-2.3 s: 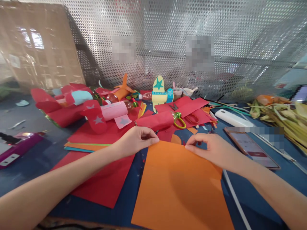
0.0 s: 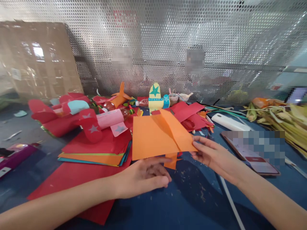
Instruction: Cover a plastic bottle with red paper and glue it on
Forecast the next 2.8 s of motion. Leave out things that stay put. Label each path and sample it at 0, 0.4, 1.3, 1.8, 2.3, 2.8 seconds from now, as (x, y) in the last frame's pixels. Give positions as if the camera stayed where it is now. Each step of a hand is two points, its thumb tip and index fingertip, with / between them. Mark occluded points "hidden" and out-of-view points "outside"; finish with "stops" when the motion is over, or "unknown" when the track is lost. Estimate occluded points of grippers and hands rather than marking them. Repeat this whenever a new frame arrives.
large orange paper sheet: (159, 134) (146, 140) (163, 121) (187, 87) (163, 138) (161, 138)
left hand: (169, 184)/(173, 172) (166, 169)/(171, 158) (154, 142)/(163, 144) (162, 159)/(164, 142) (159, 148)/(161, 144) (158, 145)/(157, 140)
right hand: (191, 142)/(190, 142) (180, 158)/(177, 152) (195, 143)/(192, 144) (214, 146)/(200, 133) (186, 159)/(177, 155) (212, 133)/(209, 135)

